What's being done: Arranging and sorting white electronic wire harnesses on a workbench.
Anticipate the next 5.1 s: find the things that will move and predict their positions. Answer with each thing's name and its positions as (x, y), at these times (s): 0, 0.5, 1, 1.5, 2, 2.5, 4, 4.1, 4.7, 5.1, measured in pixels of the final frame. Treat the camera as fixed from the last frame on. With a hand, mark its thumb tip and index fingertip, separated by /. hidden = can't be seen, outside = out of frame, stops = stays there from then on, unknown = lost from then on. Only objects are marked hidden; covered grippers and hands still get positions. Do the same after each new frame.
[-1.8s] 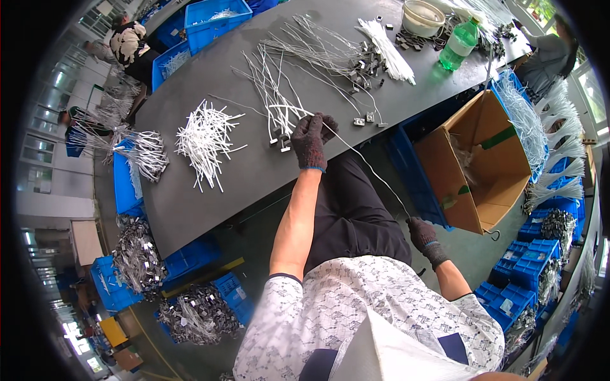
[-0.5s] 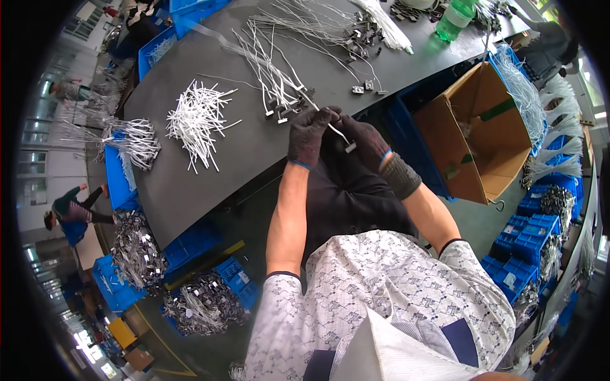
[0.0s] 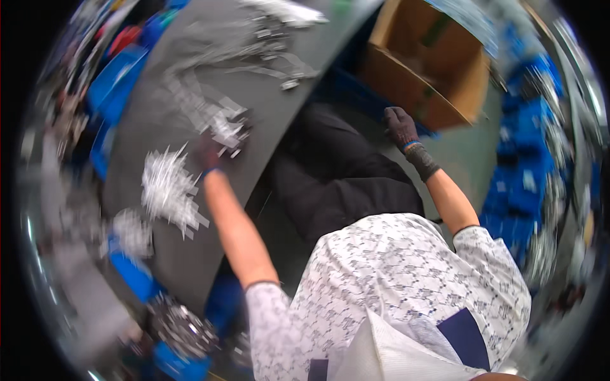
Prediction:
thin white wire harness with metal connector: hidden (407, 188) (407, 188) (407, 188) (407, 188) (407, 188) (370, 100) (368, 81) (390, 69) (382, 85)
left hand: (214, 133)/(212, 133) (330, 101)/(322, 96) (310, 98)/(305, 97) (314, 101)/(306, 94) (315, 96)/(306, 85) (322, 115)/(316, 106) (320, 101)/(306, 95) (322, 104)/(308, 99) (322, 102)/(308, 96) (320, 93)/(307, 87)
right hand: (388, 109)/(385, 110) (443, 207)/(443, 207) (447, 162)/(446, 163) (411, 120)/(409, 123) (419, 163)/(415, 161) (392, 145)/(390, 138) (393, 103)/(395, 107) (399, 85)/(401, 90) (406, 71)/(410, 79) (396, 92)/(397, 99)

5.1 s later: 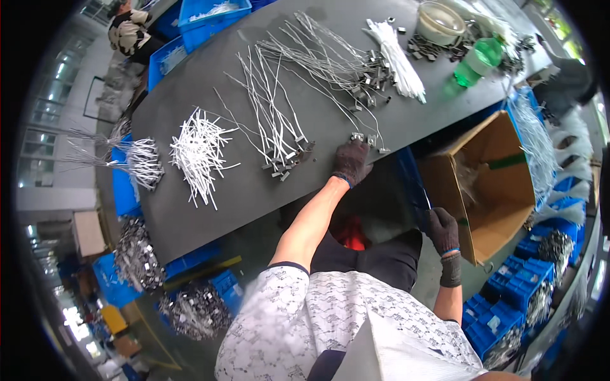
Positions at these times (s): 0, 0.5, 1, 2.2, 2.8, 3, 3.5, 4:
thin white wire harness with metal connector: (426, 197) (479, 238) (350, 172) (343, 187) (346, 176) (331, 157) (288, 111) hidden
short white insulating sleeve: hidden hidden hidden (246, 143) (294, 142) (312, 141) (330, 154) hidden
left hand: (372, 162)/(364, 149) (222, 198)/(217, 200) (218, 193)/(217, 197) (262, 136)/(272, 136) (304, 142)/(307, 144) (319, 143)/(322, 145) (343, 176)/(341, 182) (241, 152)/(239, 159)
right hand: (433, 211)/(429, 216) (480, 349)/(474, 338) (381, 225)/(382, 225) (402, 239)/(400, 236) (400, 236)/(398, 233) (373, 220)/(372, 211) (347, 161)/(341, 164) (373, 137)/(380, 134)

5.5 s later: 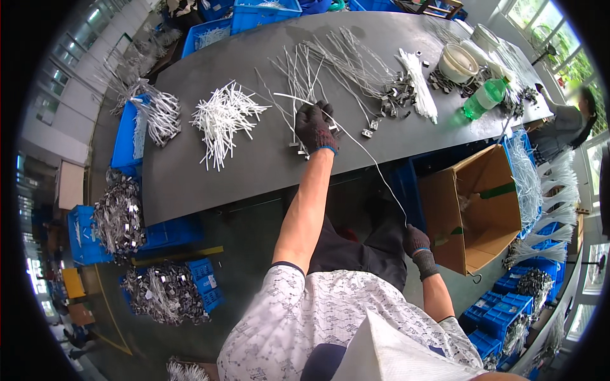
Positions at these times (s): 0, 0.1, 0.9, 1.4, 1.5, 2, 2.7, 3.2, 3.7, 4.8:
thin white wire harness with metal connector: (372, 158) (369, 160) (343, 120) (335, 112) (356, 128) (337, 111) (349, 111) (297, 93) hidden hidden
thin white wire harness with metal connector: (353, 89) (353, 89) (353, 89) (353, 89) (353, 89) (353, 89) (353, 89) (352, 94) (373, 109) (361, 167)
short white insulating sleeve: (297, 98) (296, 101) (361, 157) (345, 151) (353, 150) (349, 148) (352, 152) hidden hidden hidden
left hand: (315, 106)/(313, 104) (313, 109)/(312, 107) (371, 169)/(366, 173) (354, 160)/(355, 160) (357, 164)/(356, 164) (352, 153)/(358, 153) (355, 165)/(360, 166) (311, 134)/(310, 136) (261, 135)/(250, 141) (299, 107)/(300, 107)
right hand: (406, 231)/(407, 230) (405, 232)/(406, 231) (368, 189)/(380, 170) (352, 176)/(359, 162) (345, 177)/(352, 158) (356, 178)/(359, 166) (351, 174)/(353, 159) (362, 132)/(368, 130) (390, 165)/(390, 167) (401, 231)/(402, 228)

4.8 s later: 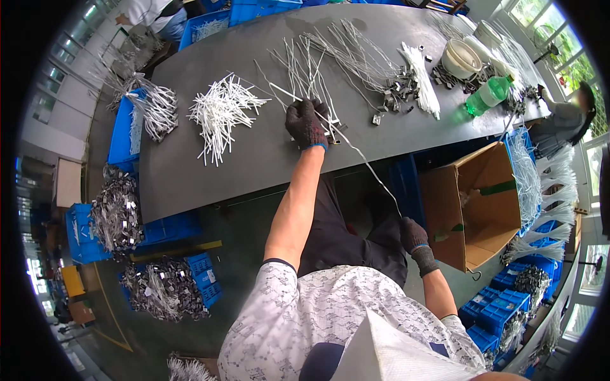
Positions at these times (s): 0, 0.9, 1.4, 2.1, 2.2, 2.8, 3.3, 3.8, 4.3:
thin white wire harness with metal connector: (367, 164) (372, 169) (372, 167) (372, 169) (354, 167) (345, 181) (360, 171) (358, 142) (358, 115)
short white insulating sleeve: (291, 95) (297, 108) (352, 140) (345, 136) (341, 135) (321, 130) (297, 90) (344, 129) (380, 167)
left hand: (303, 100)/(304, 100) (311, 109)/(312, 110) (352, 128)/(356, 135) (353, 147)/(354, 151) (341, 140)/(345, 145) (317, 123)/(319, 129) (303, 92)/(305, 91) (347, 125)/(348, 127) (384, 161)/(383, 166)
right hand: (403, 228)/(403, 225) (402, 233)/(402, 230) (399, 227)/(397, 223) (383, 220)/(377, 215) (386, 216)/(380, 212) (395, 223)/(394, 217) (396, 242)/(391, 245) (384, 203)/(380, 201) (381, 192)/(377, 187)

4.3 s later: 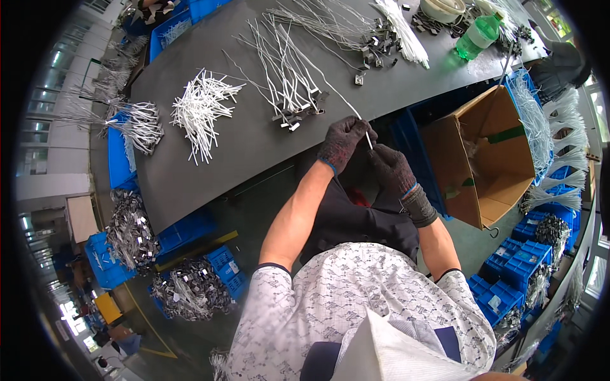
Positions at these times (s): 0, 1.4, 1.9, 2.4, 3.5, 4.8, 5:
thin white wire harness with metal connector: (326, 81) (261, 62) hidden hidden hidden hidden hidden
thin white wire harness with metal connector: (332, 52) (326, 51) (331, 53) (336, 98) (345, 136) (308, 103) (299, 101)
short white insulating sleeve: hidden hidden hidden hidden (277, 76) (348, 128) (339, 123)
left hand: (367, 123)/(369, 129) (279, 99)/(284, 105) (218, 141)/(216, 147) (240, 137)/(242, 139) (283, 79)/(287, 80) (368, 136)/(371, 137) (360, 132)/(361, 135)
right hand: (371, 157)/(368, 152) (361, 81)/(370, 80) (384, 82)/(380, 83) (389, 157)/(396, 156) (410, 179)/(411, 178) (372, 138)/(359, 134) (367, 119)/(350, 126)

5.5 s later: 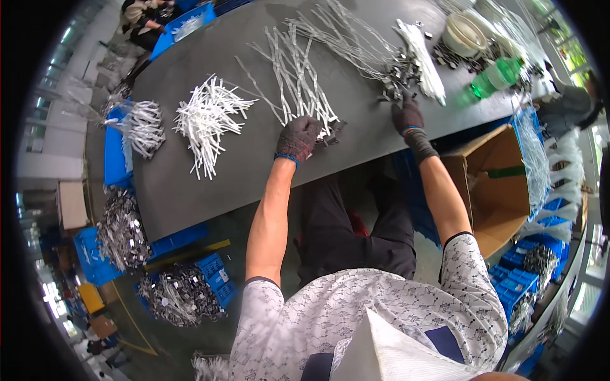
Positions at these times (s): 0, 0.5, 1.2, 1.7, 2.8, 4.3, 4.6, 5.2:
thin white wire harness with metal connector: hidden (373, 65) (398, 99) (415, 144) (373, 161) hidden hidden hidden
thin white wire harness with metal connector: hidden hidden hidden hidden hidden (376, 69) (397, 81) (404, 108)
short white insulating sleeve: hidden hidden (235, 167) (329, 129) (335, 114) hidden hidden hidden
left hand: (319, 123)/(317, 127) (214, 164)/(210, 167) (235, 163)/(237, 165) (325, 130)/(326, 127) (342, 106)/(346, 118) (244, 112)/(239, 118) (261, 95)/(254, 106) (235, 132)/(236, 134)
right hand: (396, 101)/(402, 93) (402, 97)/(408, 100) (426, 160)/(428, 155) (419, 231)/(419, 230) (411, 224)/(412, 221) (409, 103)/(417, 102) (417, 143)/(420, 149) (423, 179)/(421, 182)

